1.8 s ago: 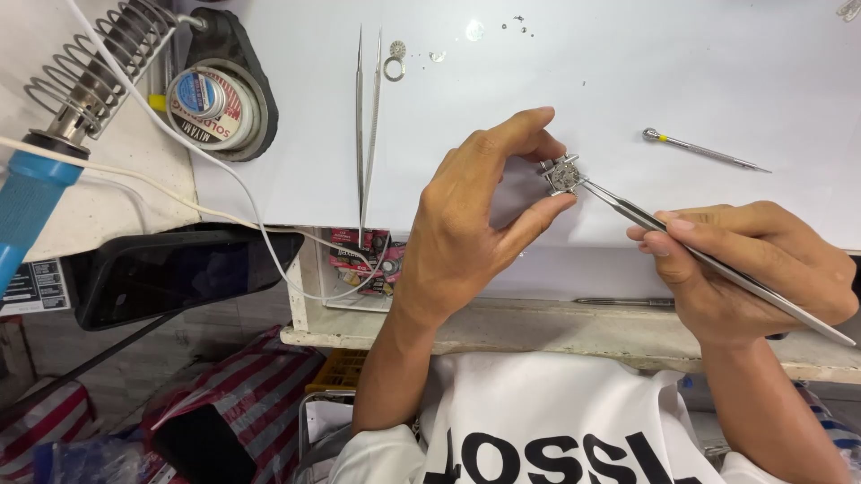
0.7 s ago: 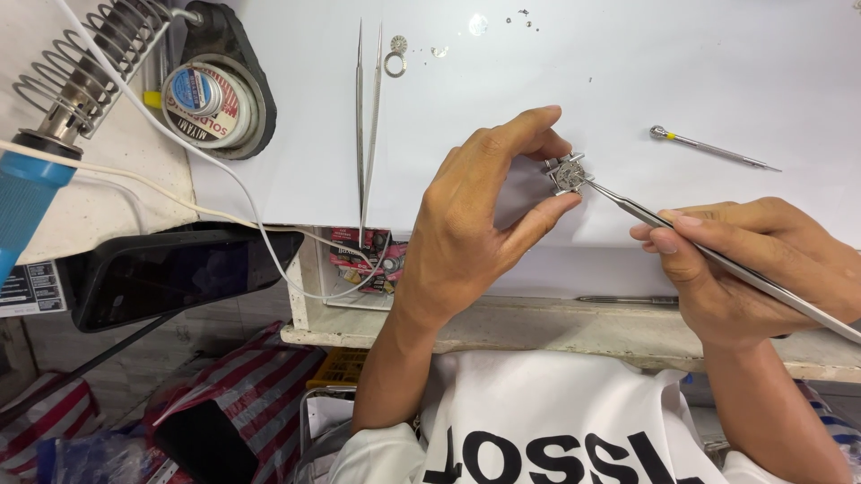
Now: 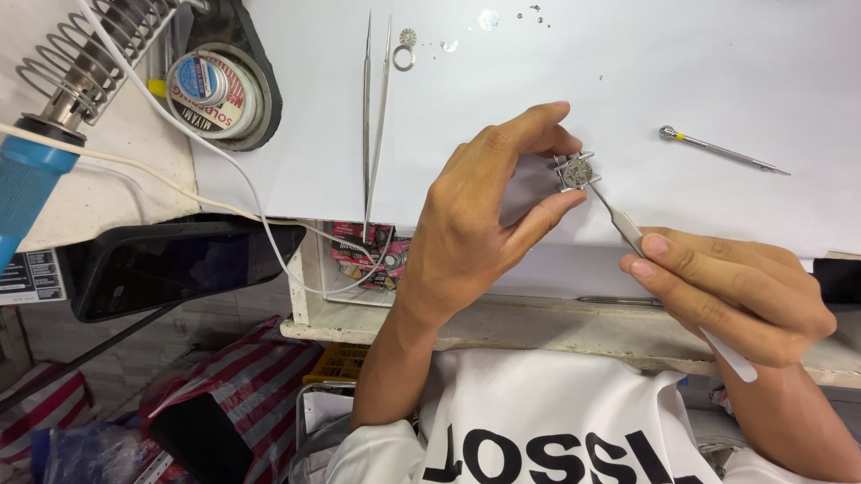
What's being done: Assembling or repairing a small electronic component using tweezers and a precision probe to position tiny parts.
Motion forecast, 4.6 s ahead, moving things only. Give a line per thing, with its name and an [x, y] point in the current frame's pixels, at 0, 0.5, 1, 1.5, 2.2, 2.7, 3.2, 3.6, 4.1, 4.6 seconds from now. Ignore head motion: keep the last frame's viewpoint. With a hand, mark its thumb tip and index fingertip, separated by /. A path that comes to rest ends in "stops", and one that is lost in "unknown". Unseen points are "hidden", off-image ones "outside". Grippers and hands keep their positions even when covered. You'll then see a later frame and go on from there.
steel tweezers with broad handle: [670, 278] [674, 279] [701, 267] [700, 265] [705, 270] [705, 270] [722, 270] [736, 227] [718, 131] [661, 93]
right hand: [654, 260]/[643, 264] [643, 258]/[651, 265] [674, 243]/[694, 244] [675, 233]/[690, 245] [671, 237]/[691, 242] [671, 236]/[692, 242] [675, 237]/[703, 230] [691, 199]/[718, 203] [677, 109]/[663, 94] [628, 83]/[618, 85]

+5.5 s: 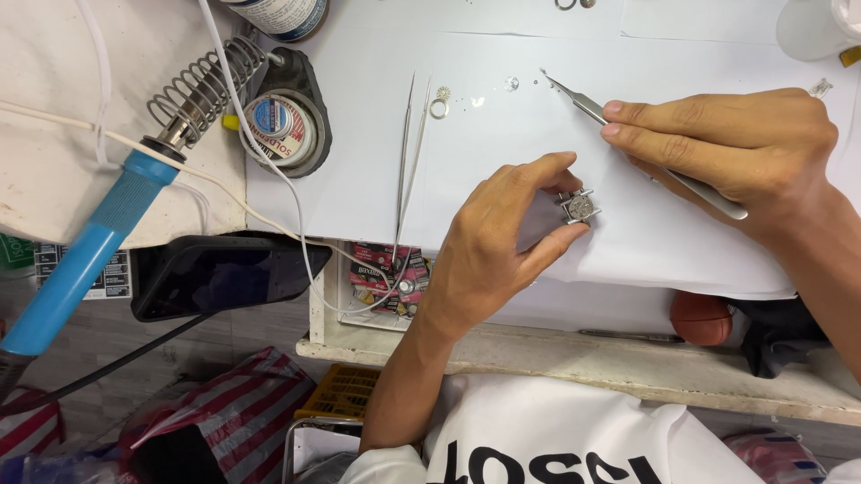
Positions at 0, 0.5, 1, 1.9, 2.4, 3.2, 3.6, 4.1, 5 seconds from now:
steel tweezers with broad handle: [646, 148] [638, 143] [636, 146] [628, 145] [720, 237] [695, 291] [687, 293] stops
tiny metal watch part: [543, 71] [541, 66] [544, 70] [543, 70] [594, 137] hidden hidden hidden hidden
left hand: [585, 223]/[570, 163] [585, 224]/[559, 153] [484, 112]/[520, 19] [489, 118]/[491, 10] [592, 228]/[545, 127] [564, 218]/[561, 151] stops
right hand: [623, 135]/[612, 132] [621, 134]/[605, 129] [614, 135]/[601, 128] [614, 125]/[595, 133] [794, 278]/[672, 222] [702, 270]/[672, 283] [702, 264]/[664, 284] [690, 269]/[664, 286] [686, 277]/[662, 285]

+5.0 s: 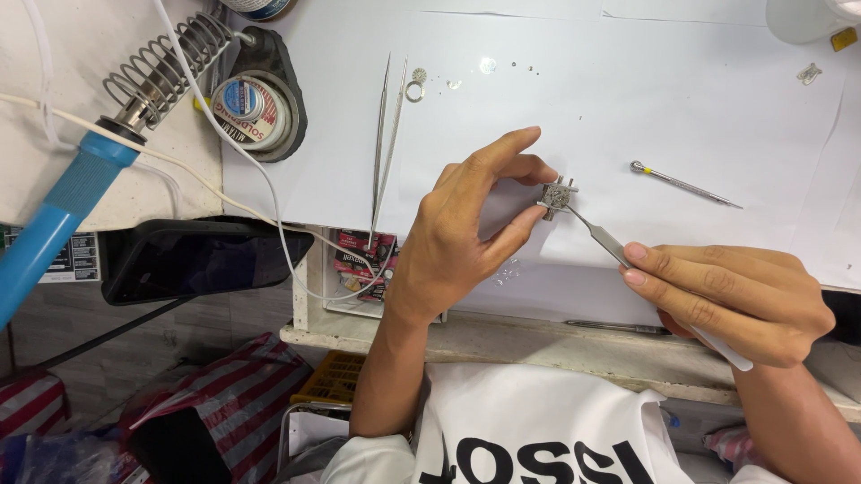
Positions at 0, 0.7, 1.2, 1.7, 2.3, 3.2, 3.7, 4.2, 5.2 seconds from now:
steel tweezers with broad handle: [658, 285] [660, 287] [788, 236] [723, 213] [714, 216] stops
left hand: [540, 207]/[533, 141] [539, 207]/[534, 140] [570, 218]/[552, 149] [574, 209]/[552, 143] stops
right hand: [660, 268]/[636, 276] [658, 273]/[639, 279] [785, 259]/[854, 244] [687, 205]/[720, 201] [666, 193]/[700, 202] [668, 200]/[702, 203] [662, 198]/[691, 206] stops

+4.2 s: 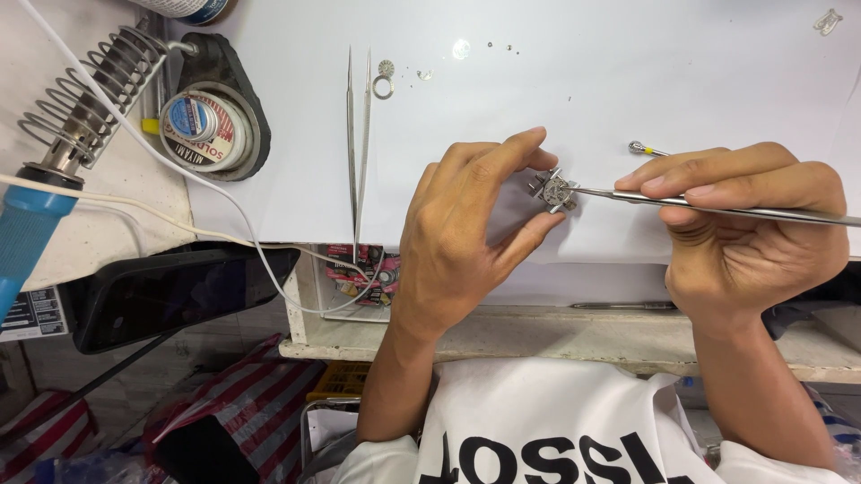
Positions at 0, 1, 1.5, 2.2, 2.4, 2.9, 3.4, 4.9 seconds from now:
steel tweezers with broad handle: [717, 207] [717, 208] [722, 205] [725, 207] [723, 208] [735, 190] [762, 162] [702, 188]
right hand: [661, 192]/[696, 195] [660, 189]/[695, 196] [668, 189]/[710, 193] [661, 186]/[693, 196] [656, 185]/[692, 196] [703, 184]/[744, 171] [710, 148]/[750, 135] [678, 169]/[638, 163]

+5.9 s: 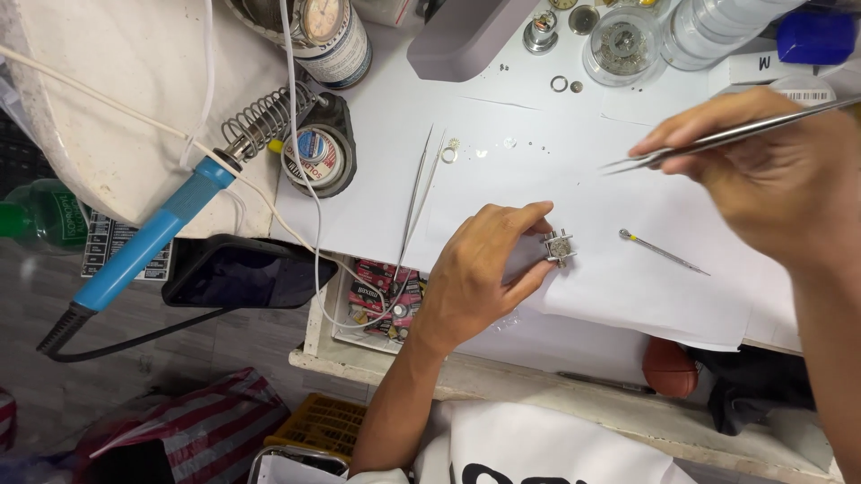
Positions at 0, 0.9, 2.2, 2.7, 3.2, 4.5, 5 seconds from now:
steel tweezers with broad handle: [733, 134] [681, 143] [635, 338] stops
right hand: [651, 156]/[673, 145] [629, 163]/[616, 174] [595, 298]/[619, 312] stops

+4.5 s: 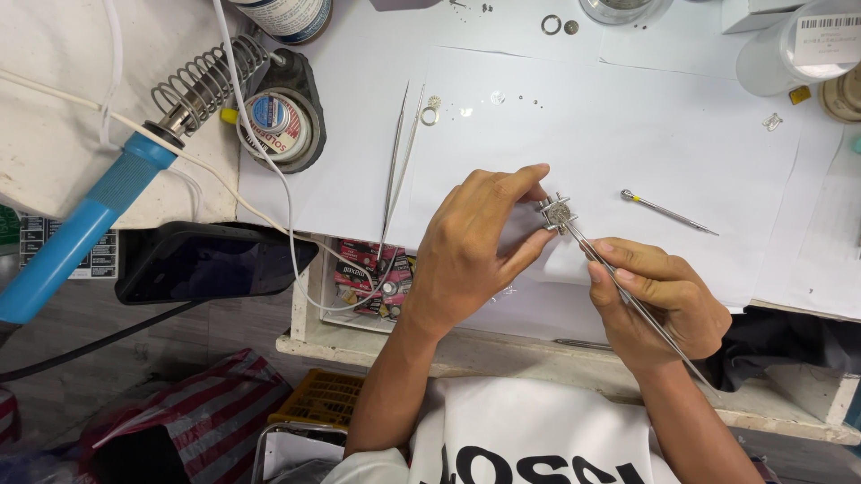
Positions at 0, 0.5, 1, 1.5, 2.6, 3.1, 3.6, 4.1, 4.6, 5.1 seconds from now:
steel tweezers with broad handle: [642, 307] [637, 308] [636, 307] [682, 299] [696, 129] [674, 119] [671, 125] [689, 128] stops
left hand: [553, 224]/[542, 174] [553, 223]/[546, 175] [547, 214]/[560, 217] [559, 222]/[544, 182] unknown
right hand: [594, 264]/[623, 279] [596, 262]/[619, 285] [596, 261]/[615, 287] [632, 263]/[669, 266] [606, 131]/[623, 111] [596, 117]/[609, 99] [590, 125]/[604, 105] [605, 123]/[620, 108] stops

